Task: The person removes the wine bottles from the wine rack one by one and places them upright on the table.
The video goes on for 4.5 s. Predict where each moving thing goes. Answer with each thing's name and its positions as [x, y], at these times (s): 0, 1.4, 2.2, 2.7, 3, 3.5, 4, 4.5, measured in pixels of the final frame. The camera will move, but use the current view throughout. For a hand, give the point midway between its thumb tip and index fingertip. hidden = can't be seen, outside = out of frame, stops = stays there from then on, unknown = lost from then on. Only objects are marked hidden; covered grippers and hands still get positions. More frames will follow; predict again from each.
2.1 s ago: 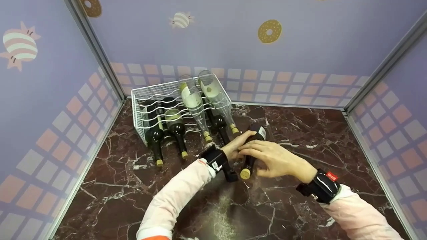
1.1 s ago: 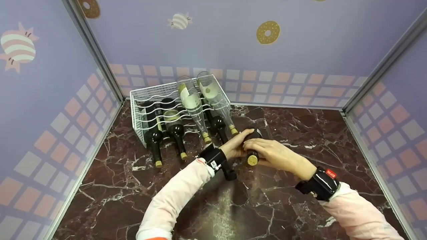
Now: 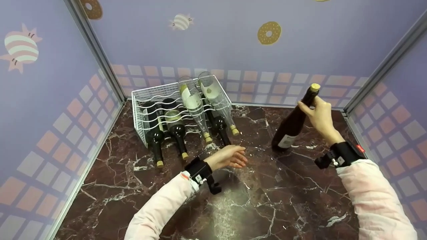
tall dark brown wine bottle: [293, 123] [312, 114] stops
left hand: [243, 149] [227, 152] [228, 151] [231, 149] [231, 145] [218, 127] [200, 113] unknown
right hand: [299, 100] [320, 87] [323, 86] [323, 86] [326, 84] [333, 71] [293, 82] unknown

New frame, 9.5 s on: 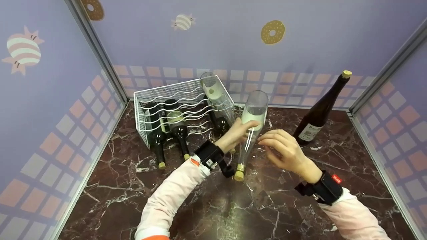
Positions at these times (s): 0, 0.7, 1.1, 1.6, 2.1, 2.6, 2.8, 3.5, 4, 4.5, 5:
clear wine bottle with green-banded label: [252, 128] [256, 142] [257, 145] [257, 148] [256, 150] [258, 151] [260, 149] [277, 132] [286, 121] [291, 115] [291, 113]
left hand: [253, 119] [263, 134] [262, 138] [263, 143] [261, 144] [260, 141] [255, 142] [245, 147] [238, 150] [236, 152] [234, 153]
right hand: [261, 141] [258, 155] [252, 163] [250, 164] [250, 162] [250, 155] [256, 146] [278, 114] [292, 95] [298, 88] [298, 86]

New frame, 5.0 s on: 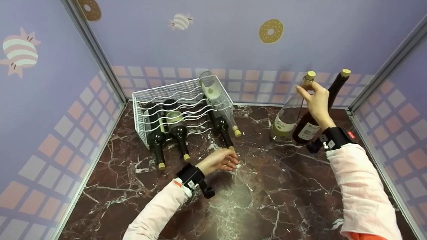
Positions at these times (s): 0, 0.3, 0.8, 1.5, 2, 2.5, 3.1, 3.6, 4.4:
left hand: [234, 153] [233, 153] [232, 153] [227, 145] [219, 128] [214, 117] [210, 103] [210, 98] [219, 94]
right hand: [297, 85] [297, 84] [298, 81] [297, 81] [308, 72] [289, 85] [251, 135] [239, 161] [239, 166]

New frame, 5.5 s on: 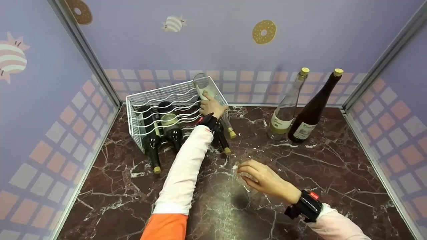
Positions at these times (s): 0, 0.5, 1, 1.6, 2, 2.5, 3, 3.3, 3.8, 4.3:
clear wine bottle with gold-emblem label: [212, 101] [210, 101] [208, 98] [205, 96] [213, 101] [229, 108] [241, 120] [245, 126] [249, 135] [251, 143]
left hand: [214, 98] [210, 97] [207, 93] [202, 91] [210, 95] [228, 100] [241, 113] [247, 120] [253, 132] [254, 137]
right hand: [238, 172] [237, 174] [237, 174] [235, 171] [236, 169] [241, 163] [248, 156] [247, 155] stops

